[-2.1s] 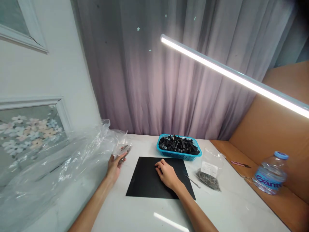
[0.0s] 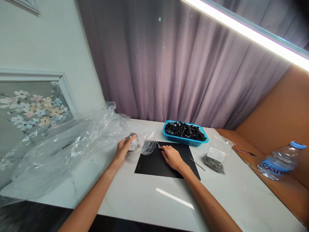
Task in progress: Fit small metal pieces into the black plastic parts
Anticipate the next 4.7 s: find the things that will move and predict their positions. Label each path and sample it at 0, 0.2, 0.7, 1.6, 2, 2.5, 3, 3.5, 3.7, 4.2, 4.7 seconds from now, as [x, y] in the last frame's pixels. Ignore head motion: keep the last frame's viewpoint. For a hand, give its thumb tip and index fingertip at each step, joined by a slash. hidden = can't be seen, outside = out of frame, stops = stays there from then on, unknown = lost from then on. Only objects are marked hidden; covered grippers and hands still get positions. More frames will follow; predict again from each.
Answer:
clear labelled bag of small metal pieces: [138, 144] [138, 145] [140, 146] [139, 145] [139, 145] [140, 146] [141, 145] [145, 147] [147, 147] [148, 148] [150, 149]
left hand: [136, 136]/[135, 139] [137, 137]/[135, 140] [138, 137]/[133, 144] [139, 138]/[135, 142] [138, 138]/[136, 141] [140, 140]/[136, 140] [140, 138]/[136, 140] [143, 139]/[141, 143] [145, 140]/[143, 141] [147, 140]/[146, 140] [151, 144]/[147, 142]
right hand: [163, 152]/[160, 150] [163, 152]/[160, 149] [163, 151]/[160, 149] [163, 151]/[160, 150] [163, 151]/[160, 150] [163, 151]/[161, 149] [162, 148]/[160, 149] [155, 152]/[150, 148] [154, 153]/[151, 151] [150, 153]/[149, 148] [151, 151]/[151, 152]

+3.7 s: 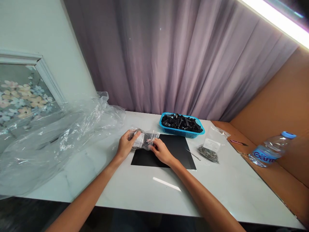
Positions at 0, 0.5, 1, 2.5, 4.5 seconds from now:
left hand: [140, 132]/[138, 134] [142, 132]/[141, 133] [146, 137]/[142, 134] [143, 134]/[139, 131] [139, 132]/[135, 130]
right hand: [149, 146]/[146, 144] [146, 146]/[144, 140] [147, 143]/[147, 145] [150, 143]/[150, 145] [153, 137]/[151, 136]

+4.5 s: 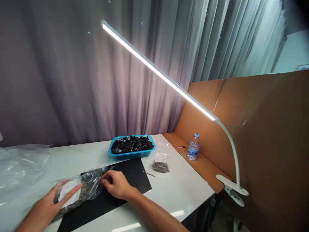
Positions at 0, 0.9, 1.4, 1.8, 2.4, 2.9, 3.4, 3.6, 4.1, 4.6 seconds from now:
clear labelled bag of small metal pieces: [78, 191] [66, 201] [63, 203] [72, 204] [91, 213] [96, 215] stops
blue basket of black plastic parts: hidden hidden hidden hidden hidden hidden outside outside [12, 199] [48, 182]
left hand: [77, 185]/[71, 184] [61, 193]/[54, 196] [58, 196]/[54, 197] [68, 198]/[64, 203] [87, 214]/[83, 201] [65, 216]/[64, 207] [25, 217]/[0, 214] [39, 208]/[14, 205] [68, 191]/[61, 183] [94, 207]/[95, 197]
right hand: [102, 183]/[99, 182] [107, 189]/[104, 193] [106, 194]/[102, 195] [110, 191]/[107, 194] [123, 179]/[122, 182] [122, 183]/[122, 184] [121, 185]/[120, 182] stops

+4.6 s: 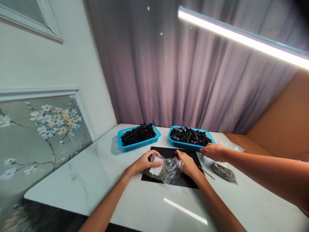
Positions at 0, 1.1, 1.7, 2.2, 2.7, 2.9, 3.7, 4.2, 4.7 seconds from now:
clear labelled bag of small metal pieces: [161, 169] [130, 167] [127, 170] [122, 170] [126, 171] [125, 170] [126, 170] [126, 170] [146, 160]
left hand: [161, 163]/[160, 157] [134, 156]/[128, 159] [139, 158]/[137, 159] [133, 148]/[130, 155] [138, 155]/[136, 156] [139, 155]/[135, 156] [140, 154]/[136, 156] [140, 154]/[135, 156] [137, 133]/[138, 135]

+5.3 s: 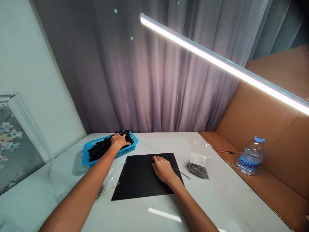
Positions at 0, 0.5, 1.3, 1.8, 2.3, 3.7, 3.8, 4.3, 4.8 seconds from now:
small handful of black plastic parts: hidden hidden hidden [120, 133] [120, 129] [150, 149] [149, 149] [148, 149] [147, 149]
left hand: [129, 140]/[125, 136] [130, 141]/[124, 136] [129, 140]/[126, 137] [124, 134]/[121, 133] [124, 128]/[122, 129] [153, 152]/[151, 148] [153, 152]/[151, 147] [156, 146]/[152, 139] [134, 139]/[129, 136]

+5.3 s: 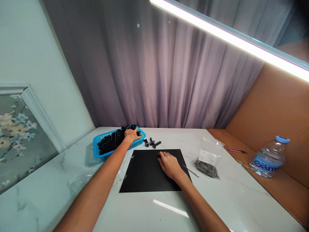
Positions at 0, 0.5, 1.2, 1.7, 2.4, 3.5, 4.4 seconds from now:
handful of black plastic parts: hidden hidden [133, 129] [131, 126] [131, 121] [165, 138] [166, 140]

